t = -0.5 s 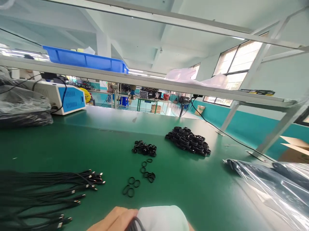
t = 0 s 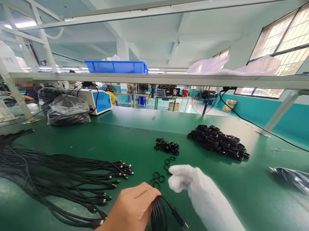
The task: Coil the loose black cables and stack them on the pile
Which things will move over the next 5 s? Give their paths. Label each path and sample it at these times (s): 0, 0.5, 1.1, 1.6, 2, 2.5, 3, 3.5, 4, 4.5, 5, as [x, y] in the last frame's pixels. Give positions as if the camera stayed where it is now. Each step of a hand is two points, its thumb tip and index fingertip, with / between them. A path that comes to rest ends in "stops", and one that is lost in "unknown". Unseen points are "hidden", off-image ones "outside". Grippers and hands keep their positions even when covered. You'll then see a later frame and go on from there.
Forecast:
black cable: [159, 212] [157, 204] [156, 203] [163, 191] [179, 176] [166, 182] [166, 186] [156, 195] [163, 195] [163, 193] [151, 194]
black rubber band: [153, 183] hidden hidden hidden [153, 182] [156, 187] [150, 194] [155, 201] [159, 208] [159, 194] hidden
left hand: [150, 199]/[164, 202] [148, 194]/[159, 197] [150, 197]/[153, 193] [147, 187]/[149, 185] [150, 185]/[153, 184] [154, 187]/[153, 192] [146, 202]/[149, 195] [152, 211]/[151, 203] [148, 215]/[153, 226] [157, 192]/[156, 188] [154, 183]/[157, 177]

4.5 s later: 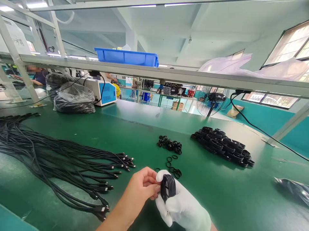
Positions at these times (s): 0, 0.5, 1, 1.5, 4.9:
black cable: [168, 188] [155, 187] [155, 184] [155, 188] [217, 154]
left hand: [161, 186]/[160, 182] [158, 178]/[161, 172] [157, 185]/[152, 188] [145, 181]/[156, 177] [154, 170]/[152, 171]
right hand: [167, 205]/[159, 181] [161, 181]/[147, 182] [151, 201]/[149, 181] [151, 207]/[147, 184] [188, 175]/[176, 171]

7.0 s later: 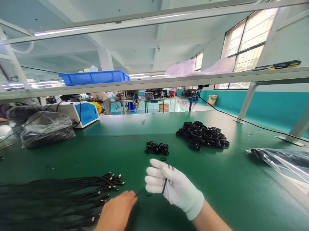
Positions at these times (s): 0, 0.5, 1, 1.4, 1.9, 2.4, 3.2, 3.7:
black cable: [165, 184] [146, 216] [155, 188] [152, 211] [151, 195] [146, 214] [140, 223] [144, 223]
left hand: [134, 195]/[135, 205] [140, 193]/[138, 198] [136, 217]/[139, 227] [141, 192]/[142, 201] [142, 213]/[144, 220] [134, 198]/[136, 208] [137, 220]/[131, 212] [137, 210]/[137, 216]
right hand: [167, 168]/[162, 169] [147, 228]/[125, 229] [153, 176]/[148, 174] [151, 220]/[135, 217] [145, 190]/[139, 182] [146, 219]/[133, 211] outside/[123, 230] [139, 221]/outside

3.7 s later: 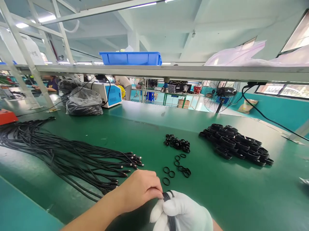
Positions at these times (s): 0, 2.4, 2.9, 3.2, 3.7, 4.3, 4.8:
black cable: [169, 209] [169, 197] [169, 200] [169, 200] [175, 188] [187, 175] [177, 175]
black rubber band: [166, 170] [166, 170] [166, 170] [166, 170] [166, 170] [165, 168] [167, 181]
left hand: [162, 194]/[161, 199] [161, 189]/[172, 190] [164, 188]/[164, 187] [159, 191]/[165, 190] [159, 181]/[162, 177] [165, 170]/[164, 172] [169, 177]/[167, 186]

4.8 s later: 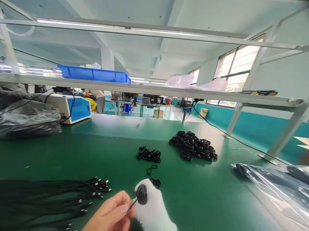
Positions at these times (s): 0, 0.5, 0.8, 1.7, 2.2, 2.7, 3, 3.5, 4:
black cable: [142, 194] [139, 200] [133, 212] [135, 216] [138, 208] [124, 211] [127, 205] [128, 209] [125, 213]
black rubber band: [132, 205] [129, 204] [135, 227] outside [133, 208] hidden hidden hidden hidden
left hand: [132, 200]/[130, 211] [125, 212]/[133, 194] outside/[139, 204] [122, 227]/outside [131, 204]/[128, 198] [130, 195]/[131, 189] [129, 203]/[126, 209] [124, 205]/[126, 208] [118, 206]/[128, 201]
right hand: [139, 206]/[140, 197] [129, 224]/[129, 190] outside/[138, 188] outside/[131, 210] [137, 227]/[125, 195] [124, 216]/[118, 206] [120, 225]/[121, 209] outside/[120, 212] outside/[113, 215]

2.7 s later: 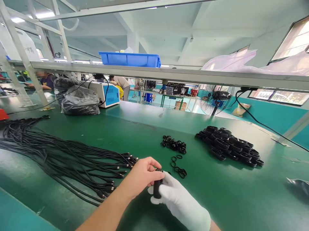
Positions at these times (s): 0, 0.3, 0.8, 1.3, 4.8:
left hand: [163, 173]/[162, 168] [162, 179]/[158, 183] [157, 179]/[158, 181] [150, 178]/[158, 177] [87, 156]/[87, 152]
right hand: [160, 188]/[153, 179] [157, 194]/[155, 181] [156, 199]/[154, 184] [156, 203]/[149, 184] unknown

